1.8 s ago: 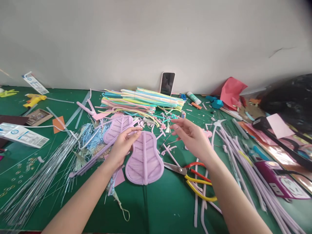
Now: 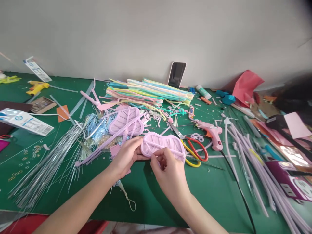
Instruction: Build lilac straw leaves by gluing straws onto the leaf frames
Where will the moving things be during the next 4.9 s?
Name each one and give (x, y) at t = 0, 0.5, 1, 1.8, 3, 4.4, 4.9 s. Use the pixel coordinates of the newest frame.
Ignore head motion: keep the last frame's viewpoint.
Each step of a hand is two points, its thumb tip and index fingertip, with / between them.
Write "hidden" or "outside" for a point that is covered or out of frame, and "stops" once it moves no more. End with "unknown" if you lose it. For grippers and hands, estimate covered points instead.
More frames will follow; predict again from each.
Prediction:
lilac pipe-cleaner leaf: (163, 146) (166, 148) (169, 150) (170, 151) (166, 146) stops
long lilac pipe cleaner: (155, 156) (153, 158) (155, 158) (154, 156) (213, 157) (210, 183) (223, 201)
left hand: (146, 139)/(150, 143) (149, 142)/(150, 138) (151, 144)/(150, 143) (154, 145)/(151, 146) (152, 143)/(150, 142) (156, 151)/(150, 141) (157, 152)/(148, 138)
right hand: (154, 158)/(153, 160) (151, 161)/(150, 160) (153, 161)/(152, 158) (152, 160)/(149, 155) (172, 156)/(161, 154) (177, 170)/(165, 160) (184, 172)/(171, 164)

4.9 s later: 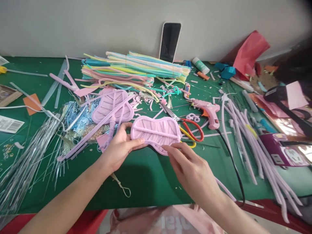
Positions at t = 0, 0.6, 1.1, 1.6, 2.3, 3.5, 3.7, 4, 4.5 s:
lilac pipe-cleaner leaf: (156, 133) (154, 131) (156, 124) (152, 124) (149, 124) (149, 122) (149, 124) stops
long lilac pipe cleaner: (217, 181) (209, 174) (202, 171) (204, 169) (204, 158) (144, 137) (151, 145) stops
left hand: (148, 138)/(137, 124) (146, 135)/(147, 128) (149, 131)/(144, 119) (146, 127)/(150, 126) (147, 127)/(150, 133) (153, 137)/(150, 127) (152, 136)/(151, 126) (151, 135)/(148, 125) (153, 140)/(146, 122)
right hand: (177, 155)/(164, 148) (169, 155)/(156, 148) (165, 151)/(154, 142) (164, 150)/(153, 141) (162, 147)/(151, 143) (161, 147)/(146, 145) (168, 144)/(153, 143) (173, 140)/(157, 146) (172, 141)/(154, 145)

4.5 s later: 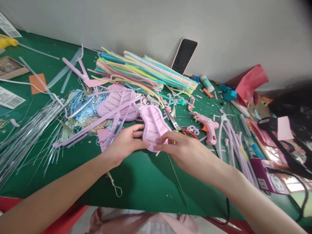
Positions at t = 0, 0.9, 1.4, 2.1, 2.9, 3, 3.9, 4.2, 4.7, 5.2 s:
lilac pipe-cleaner leaf: (155, 128) (156, 128) (157, 129) (157, 129) (161, 140) (164, 141) (165, 149) (166, 149) (168, 151) (166, 152)
long lilac pipe cleaner: (152, 149) (154, 150) (163, 149) (154, 150) (156, 167) (164, 168) (157, 171) (160, 172) (155, 174) (152, 175)
left hand: (154, 144)/(149, 125) (154, 144)/(149, 126) (153, 143)/(149, 126) (153, 138)/(150, 128) (156, 131)/(151, 135) (159, 132)/(153, 136) (156, 123)/(152, 126) (154, 123)/(154, 125) (156, 125)/(157, 126) (153, 123)/(148, 131)
right hand: (172, 148)/(154, 149) (173, 149)/(165, 153) (177, 161)/(182, 143) (165, 144)/(161, 148) (195, 138)/(184, 127) (187, 116)/(178, 112) (160, 118)/(154, 115) (159, 123)/(155, 122) (162, 123)/(159, 124) (158, 126)/(157, 119)

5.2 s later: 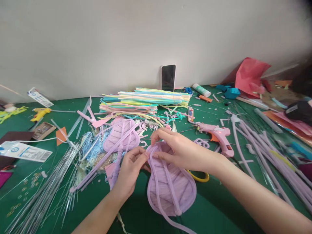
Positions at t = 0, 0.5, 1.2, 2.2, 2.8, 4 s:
lilac pipe-cleaner leaf: (170, 181) (170, 182) (141, 158) (141, 139) (156, 133) (168, 139)
long lilac pipe cleaner: (164, 214) (163, 218) (189, 196) stops
pink hot glue gun: (218, 135) (218, 135) (218, 135) (216, 133) (243, 120) (190, 151)
left hand: (152, 151)/(149, 160) (153, 150)/(152, 155) (125, 139)/(124, 144) (126, 139)/(127, 132) (143, 129)/(145, 124) (154, 136)/(164, 133)
right hand: (157, 153)/(153, 147) (154, 154)/(149, 156) (169, 132)/(159, 132) (215, 130)/(230, 136) (225, 127)/(239, 135) (193, 156)/(197, 163)

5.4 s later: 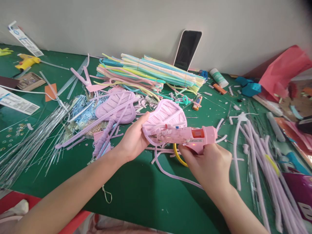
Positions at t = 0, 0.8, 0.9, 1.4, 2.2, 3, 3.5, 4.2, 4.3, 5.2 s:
left hand: (150, 112)/(163, 109) (149, 112)/(161, 108) (149, 112)/(161, 108) (149, 112)/(163, 109) (149, 112)/(162, 109) (149, 112)/(161, 106) (149, 111)/(159, 103) stops
right hand: (186, 143)/(196, 157) (188, 143)/(193, 154) (187, 143)/(194, 155) (187, 142)/(190, 151) (187, 142)/(188, 143) (187, 143)/(188, 144) (188, 143)/(191, 149) (187, 141)/(187, 141) stops

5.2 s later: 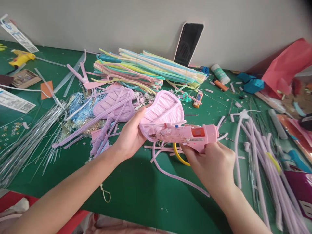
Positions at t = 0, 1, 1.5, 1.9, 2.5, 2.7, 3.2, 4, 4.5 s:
pink hot glue gun: (189, 135) (188, 134) (189, 134) (191, 134) (194, 133) (195, 133) (192, 134) (194, 132) (198, 131)
right hand: (189, 140)/(189, 140) (190, 140)/(190, 141) (191, 140)/(189, 136) (193, 139)/(191, 134) (195, 137)/(193, 131) (195, 137)/(195, 130) (192, 138)/(192, 132) (195, 137)/(194, 124) (199, 134)/(198, 123)

